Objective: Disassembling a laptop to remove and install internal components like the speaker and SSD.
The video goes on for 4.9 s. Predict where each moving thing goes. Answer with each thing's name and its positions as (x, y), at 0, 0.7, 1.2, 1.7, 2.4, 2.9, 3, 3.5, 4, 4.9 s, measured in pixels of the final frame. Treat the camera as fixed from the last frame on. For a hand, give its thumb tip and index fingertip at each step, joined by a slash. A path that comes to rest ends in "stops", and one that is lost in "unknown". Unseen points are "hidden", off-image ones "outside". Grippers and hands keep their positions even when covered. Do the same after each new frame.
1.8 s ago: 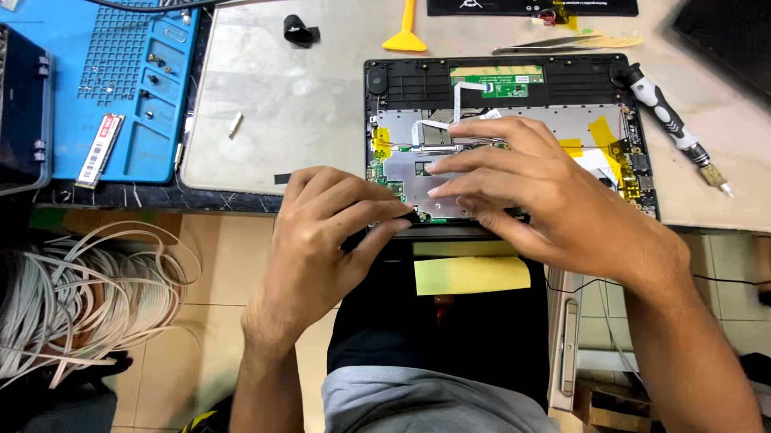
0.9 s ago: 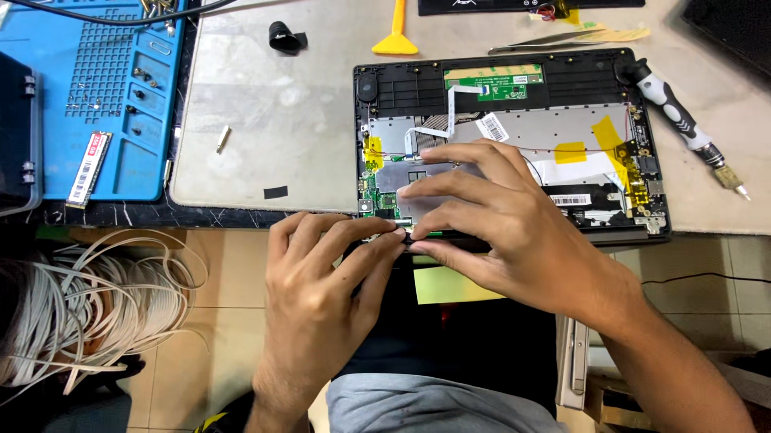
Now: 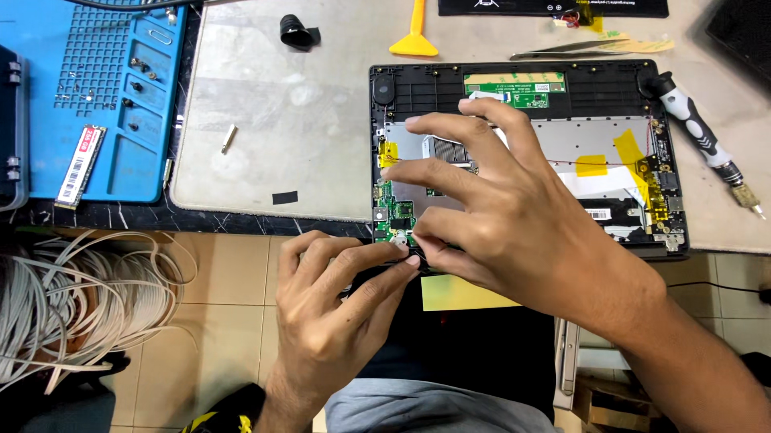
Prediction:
left hand: (409, 263)/(413, 262) (412, 261)/(419, 247) (415, 264)/(421, 252) (411, 258)/(404, 239) (405, 243)/(406, 246) (412, 242)/(408, 252) (415, 246)/(410, 250) (411, 241)/(416, 240) (408, 233)/(413, 242) (401, 223)/(410, 239)
right hand: (403, 232)/(438, 232) (433, 259)/(431, 233) (431, 253)/(432, 239) (428, 251)/(421, 227) (434, 250)/(432, 239) (434, 257)/(440, 244) (435, 252)/(444, 242) (440, 239)/(447, 235) stops

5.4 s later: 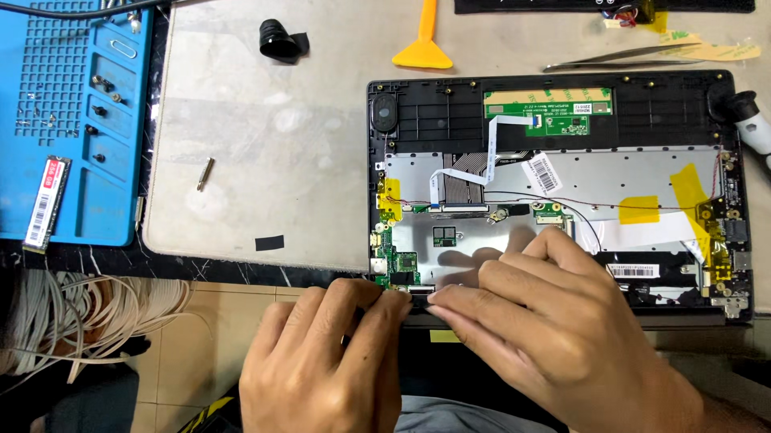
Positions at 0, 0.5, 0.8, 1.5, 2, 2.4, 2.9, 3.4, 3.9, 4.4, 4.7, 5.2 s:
left hand: (390, 300)/(401, 294) (388, 298)/(400, 299) (387, 296)/(398, 301) (389, 290)/(399, 297) (396, 290)/(404, 276) (386, 309)/(413, 294) (408, 326)/(416, 296) (412, 325)/(420, 301) (402, 332)/(416, 299) (409, 309)/(414, 298) (418, 305)/(419, 294) (411, 301)/(420, 290)
right hand: (436, 303)/(445, 300) (433, 301)/(437, 289) (435, 298)/(438, 290) (430, 300)/(442, 295) (434, 297)/(444, 297) (439, 295)/(441, 300) (435, 318)/(448, 287) (460, 293)/(435, 282) (451, 294)/(428, 285) (456, 284)/(437, 275) (455, 288)/(433, 280) (460, 293)/(430, 285)

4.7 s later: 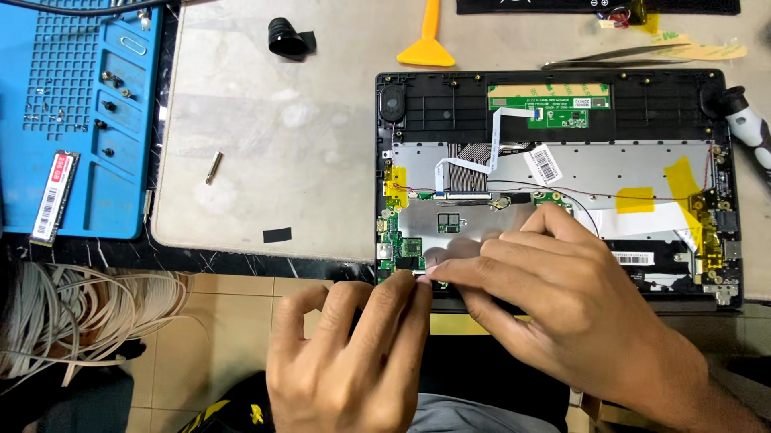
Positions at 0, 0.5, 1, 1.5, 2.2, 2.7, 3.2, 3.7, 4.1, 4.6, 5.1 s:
left hand: (420, 291)/(420, 281) (414, 288)/(421, 279) (410, 296)/(422, 275) (410, 289)/(420, 280) (411, 301)/(417, 288) (403, 307)/(416, 287) (403, 295)/(416, 279) (382, 308)/(404, 271) (380, 302)/(400, 274) (429, 339)/(432, 282) (443, 344)/(432, 276)
right hand: (455, 279)/(434, 270) (459, 284)/(430, 275) (489, 276)/(425, 267) (450, 299)/(447, 279) (440, 303)/(447, 290) (436, 282)/(444, 287) (438, 272)/(455, 275) (429, 268)/(482, 275) (433, 257)/(476, 264) (473, 232)/(490, 242) (469, 234)/(489, 246)

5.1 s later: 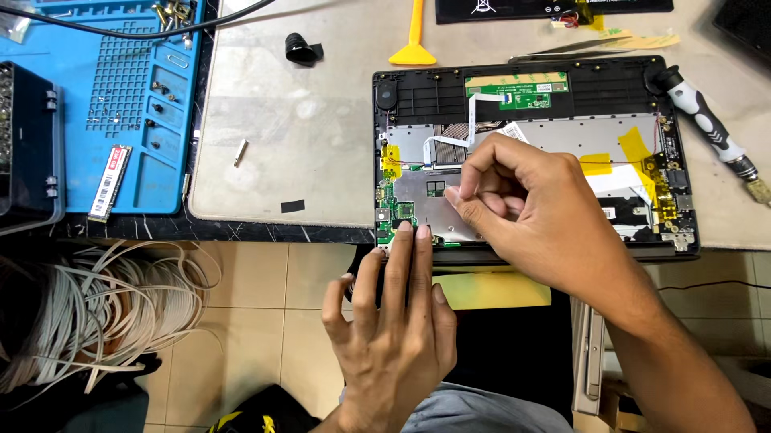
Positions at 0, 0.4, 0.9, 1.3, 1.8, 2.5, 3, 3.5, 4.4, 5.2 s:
small flat strip of black tape: (293, 206) (293, 206) (293, 206) (293, 206) (293, 206) (293, 206) (293, 206) (291, 208) (289, 213) (324, 216)
left hand: (435, 288)/(422, 230) (435, 286)/(422, 227) (438, 291)/(423, 234) (438, 292)/(421, 231) (403, 291)/(408, 242) (414, 283)/(408, 241) (413, 285)/(405, 254) (292, 235)/(284, 212) (272, 218)/(271, 219) (311, 223)/(311, 220)
right hand: (453, 197)/(468, 204) (450, 202)/(462, 207) (446, 207)/(456, 210) (446, 208)/(457, 212) (423, 227)/(453, 216) (420, 237)/(448, 223) (421, 243)/(450, 228) (377, 220)/(388, 215) (339, 248)/(348, 244) (371, 239)/(368, 222)

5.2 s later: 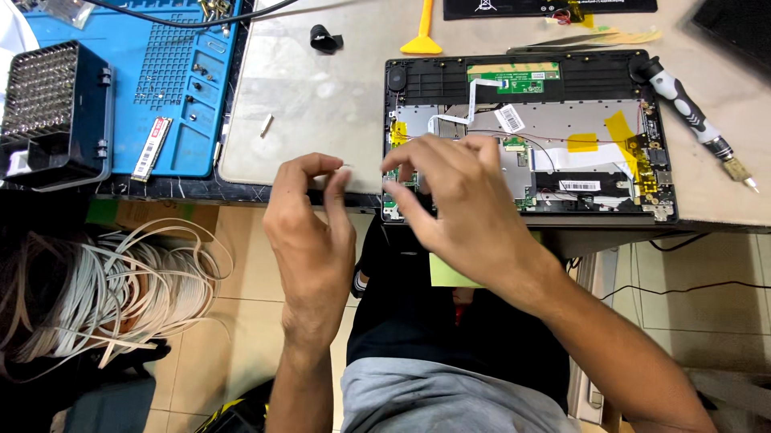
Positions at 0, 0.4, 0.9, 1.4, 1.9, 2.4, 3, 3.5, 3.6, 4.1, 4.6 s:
small flat strip of black tape: (344, 175) (361, 176) stops
left hand: (335, 171)/(335, 169) (352, 172)/(353, 177) (362, 171)/(360, 165) (456, 164)/(456, 149) (528, 187)/(535, 182) (497, 187)/(512, 174) (398, 144)/(398, 122) (379, 155)/(393, 135) (356, 155)/(382, 128) (344, 125)/(347, 98) (324, 55)/(333, 38)
right hand: (386, 189)/(385, 172) (427, 174)/(429, 158) (434, 178)/(436, 157) (554, 179)/(543, 173) (561, 210)/(551, 200) (566, 211)/(548, 206) (509, 189)/(493, 176) (529, 195)/(506, 177) (545, 195)/(523, 189) (535, 200)/(508, 195) (446, 163)/(440, 146)

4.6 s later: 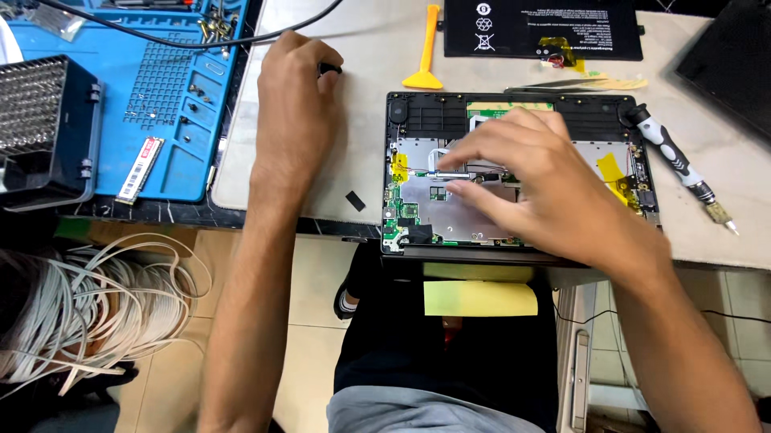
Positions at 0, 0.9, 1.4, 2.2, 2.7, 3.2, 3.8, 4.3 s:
curled piece of black tape: (329, 69) (430, 184) (424, 188) (430, 201) (438, 208) (434, 189) (416, 189) (381, 166)
left hand: (326, 79)/(336, 63) (411, 186)/(422, 177) (397, 181)/(401, 177) (404, 210)/(401, 201) (406, 207)/(419, 200) (463, 211)/(461, 214) (393, 188)/(391, 193) (372, 172)/(360, 162)
right hand: (449, 193)/(443, 176) (440, 182)/(439, 194) (448, 193)/(451, 213) (457, 208)/(456, 224) (465, 214)/(473, 224) (459, 198)/(472, 215) (444, 192)/(468, 229) (466, 203)/(448, 187)

